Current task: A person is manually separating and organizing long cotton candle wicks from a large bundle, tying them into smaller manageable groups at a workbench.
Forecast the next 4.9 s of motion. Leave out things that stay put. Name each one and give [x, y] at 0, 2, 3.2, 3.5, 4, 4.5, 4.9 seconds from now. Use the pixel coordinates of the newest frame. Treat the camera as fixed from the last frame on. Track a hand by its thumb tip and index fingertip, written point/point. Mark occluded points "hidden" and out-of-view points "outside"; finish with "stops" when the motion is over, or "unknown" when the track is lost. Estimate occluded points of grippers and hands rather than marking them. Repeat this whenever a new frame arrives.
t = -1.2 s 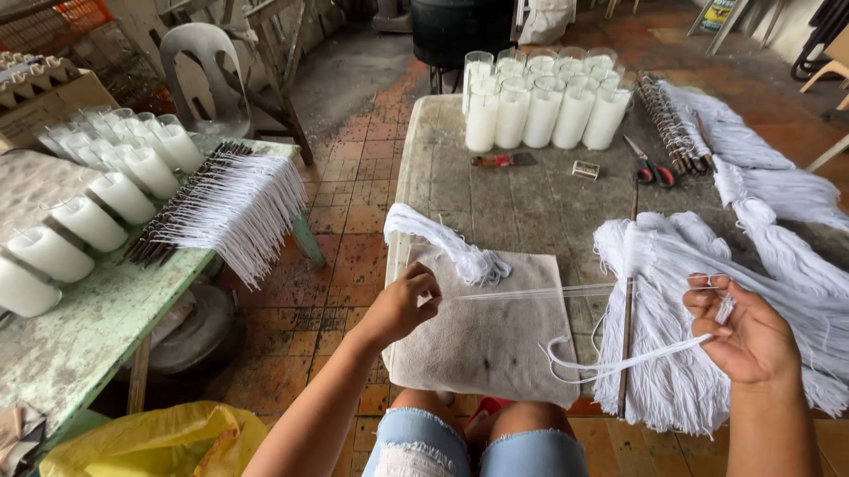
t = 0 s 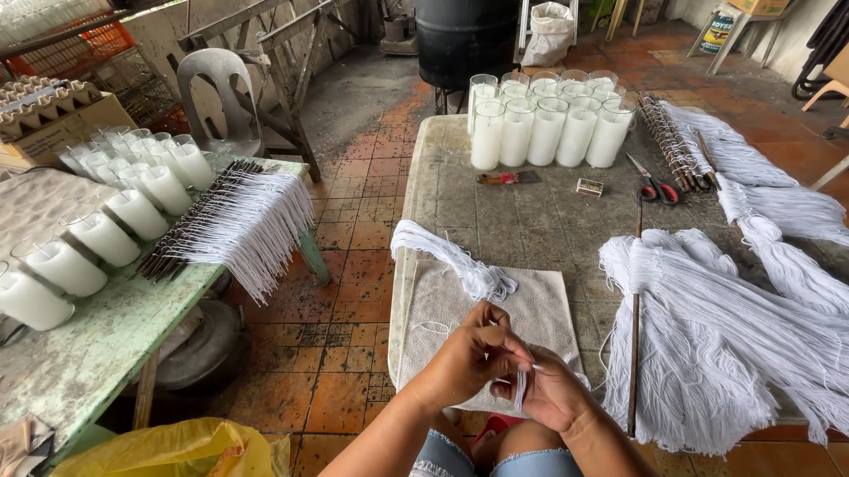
small looped bunch of white wicks: [521, 387] [589, 332] [580, 324] [578, 322] [598, 327] [538, 394] [591, 361]
single white cotton wick: hidden hidden [399, 193] [336, 145] [398, 245] [458, 342] [549, 299]
left hand: [525, 361]/[527, 356] [523, 359]/[520, 364] [360, 165]/[366, 169] [173, 56]/[202, 56] [431, 189]/[435, 206] [422, 295]/[415, 291] [483, 310]/[489, 309]
right hand: [516, 352]/[494, 338] [687, 273]/[635, 262] [459, 324]/[474, 287] [460, 324]/[474, 284] [536, 285]/[536, 259] [539, 346]/[534, 343] [610, 306]/[609, 311]

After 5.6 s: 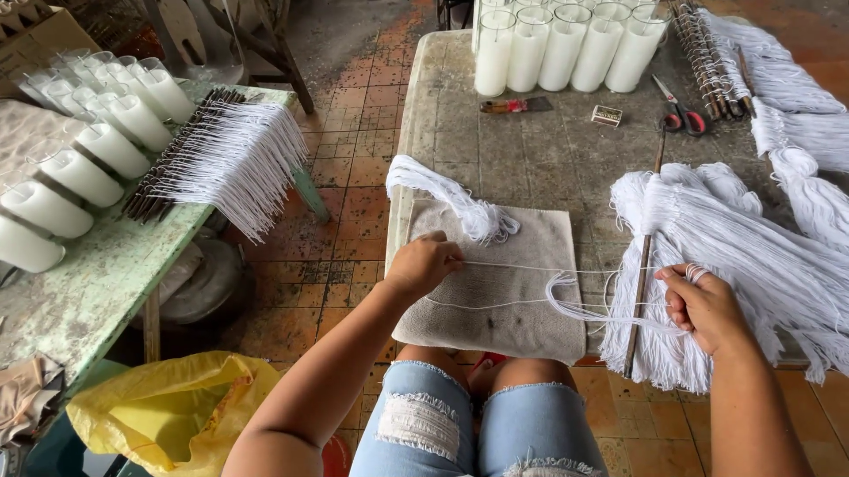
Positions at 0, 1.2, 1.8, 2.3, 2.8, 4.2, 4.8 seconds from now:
small looped bunch of white wicks: [604, 318] [628, 319] [561, 296] [563, 304] [561, 295] [616, 291] [614, 297]
single white cotton wick: [531, 269] [541, 259] [431, 283] [431, 280] [423, 283] hidden hidden
left hand: [463, 265]/[458, 261] [409, 265]/[406, 260] [521, 298]/[527, 287] [526, 311]/[524, 303] [510, 292]/[512, 286] [535, 319]/[534, 315] [475, 208]/[472, 206]
right hand: [666, 276]/[661, 278] [724, 261]/[715, 260] [521, 295]/[517, 287] [513, 302]/[501, 298] [527, 289]/[525, 289] [634, 278]/[667, 212] [497, 247]/[506, 207]

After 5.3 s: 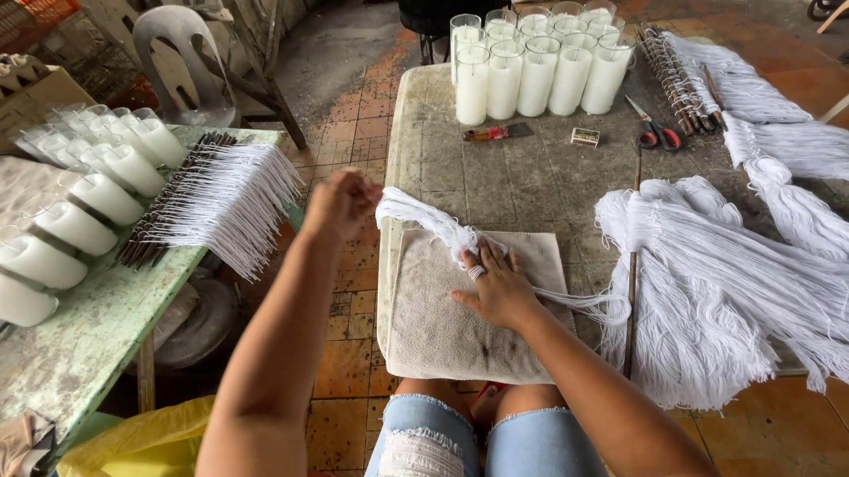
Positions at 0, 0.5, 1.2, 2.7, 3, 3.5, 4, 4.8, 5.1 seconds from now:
small looped bunch of white wicks: [584, 301] [581, 304] [581, 304] [595, 312] [597, 308] [597, 306] [597, 307] [579, 309] [597, 312]
single white cotton wick: hidden [446, 295] [445, 313] hidden hidden hidden hidden [482, 283] [460, 331]
right hand: [448, 293]/[464, 252] [452, 295]/[464, 248] [480, 283]/[469, 254] [505, 265]/[513, 237] [500, 267]/[531, 221] [495, 266]/[508, 234] [506, 261]/[516, 230] [472, 307]/[466, 305] [510, 315]/[504, 315]

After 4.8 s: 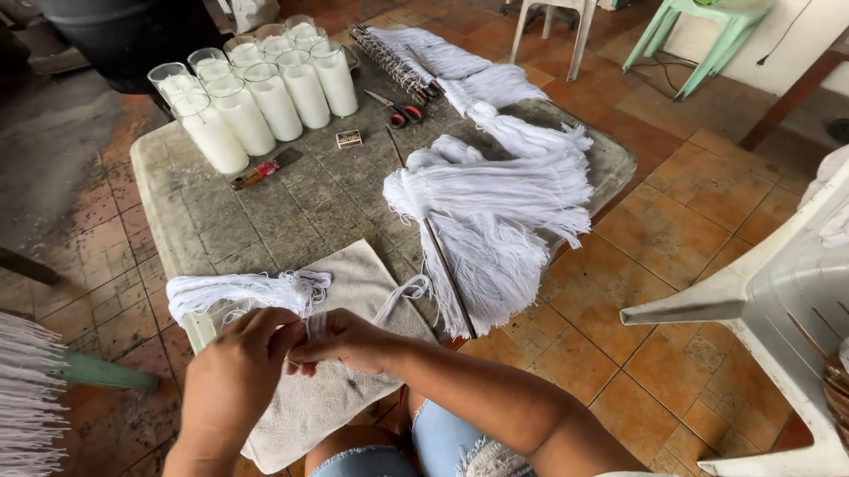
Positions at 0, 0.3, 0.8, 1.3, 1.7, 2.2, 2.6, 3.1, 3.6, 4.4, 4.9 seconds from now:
small looped bunch of white wicks: [395, 299] [408, 294] [416, 307] [430, 295] [435, 296] [434, 294] [438, 294] [448, 287] [397, 311] [396, 313] [395, 318]
single white cotton wick: [300, 331] [302, 391] [349, 303] [361, 324] [372, 316] [348, 319] [350, 323] [340, 289] [249, 394] [234, 393] [240, 400]
left hand: [291, 328]/[288, 332] [240, 366]/[242, 360] [284, 360]/[291, 363] [276, 354]/[273, 348] [302, 338]/[297, 342] [249, 364]/[246, 367] [257, 370]/[252, 375] [213, 368]/[206, 364] [339, 351]/[338, 332] [327, 359]/[326, 357] [342, 359]/[342, 360]
right hand: [300, 361]/[296, 362] [338, 345]/[336, 347] [401, 264]/[402, 268] [435, 251]/[437, 252] [453, 245]/[452, 249] [459, 243]/[460, 251] [457, 247]/[459, 257] [461, 223]/[457, 219] [344, 343]/[338, 336] [352, 355]/[349, 354] [352, 352]/[353, 349]

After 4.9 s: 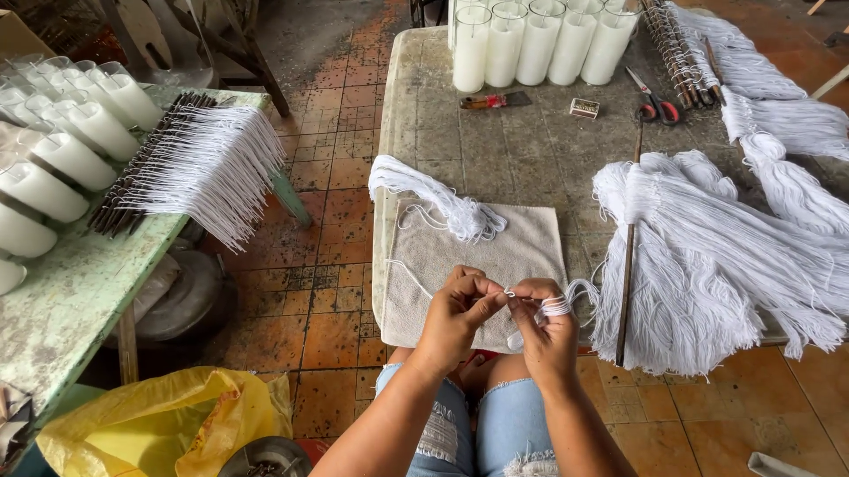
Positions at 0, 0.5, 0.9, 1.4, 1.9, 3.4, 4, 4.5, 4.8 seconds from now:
small looped bunch of white wicks: [573, 294] [563, 300] [532, 311] [626, 276] [564, 258] [582, 258] [567, 297] [591, 307] [592, 308]
single white cotton wick: [411, 274] [413, 278] [430, 284] hidden hidden hidden hidden hidden hidden
single white cotton wick: hidden hidden hidden hidden hidden hidden [506, 253] [534, 245] [534, 246]
left hand: [505, 297]/[501, 297] [509, 297]/[508, 294] [518, 316]/[518, 321] [481, 315]/[482, 318] [440, 230]/[439, 223] [69, 140]/[61, 107] [443, 216]/[439, 211] [426, 248]/[426, 244] [443, 262]/[436, 261]
right hand: [515, 297]/[517, 295] [543, 301]/[536, 319] [485, 332]/[497, 265] outside/[812, 275] [456, 250]/[461, 192] [504, 200]/[506, 195] [586, 246]/[581, 245] [665, 240]/[658, 241] [670, 246]/[665, 247]

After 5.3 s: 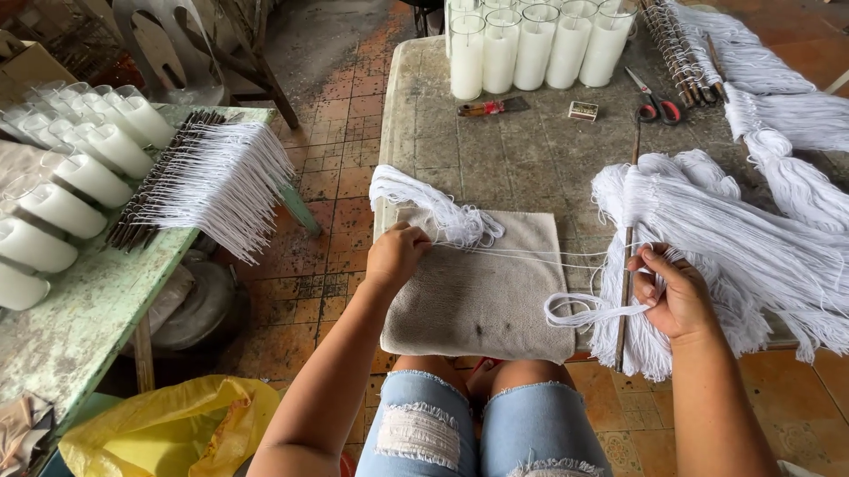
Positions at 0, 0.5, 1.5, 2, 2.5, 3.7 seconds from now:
small looped bunch of white wicks: [594, 314] [613, 304] [571, 312] [553, 298] [566, 301] [599, 268]
single white cotton wick: [531, 256] [542, 243] [531, 330] [507, 286] [514, 286] hidden
left hand: [430, 243]/[426, 245] [428, 244]/[423, 243] [522, 329]/[524, 327] [495, 287]/[498, 285] [509, 290]/[506, 288] [475, 286]/[476, 283]
right hand: [647, 254]/[644, 253] [691, 241]/[699, 249] [510, 303]/[493, 303] [514, 285]/[512, 289] [514, 290]/[519, 285] [808, 207]/[777, 180]

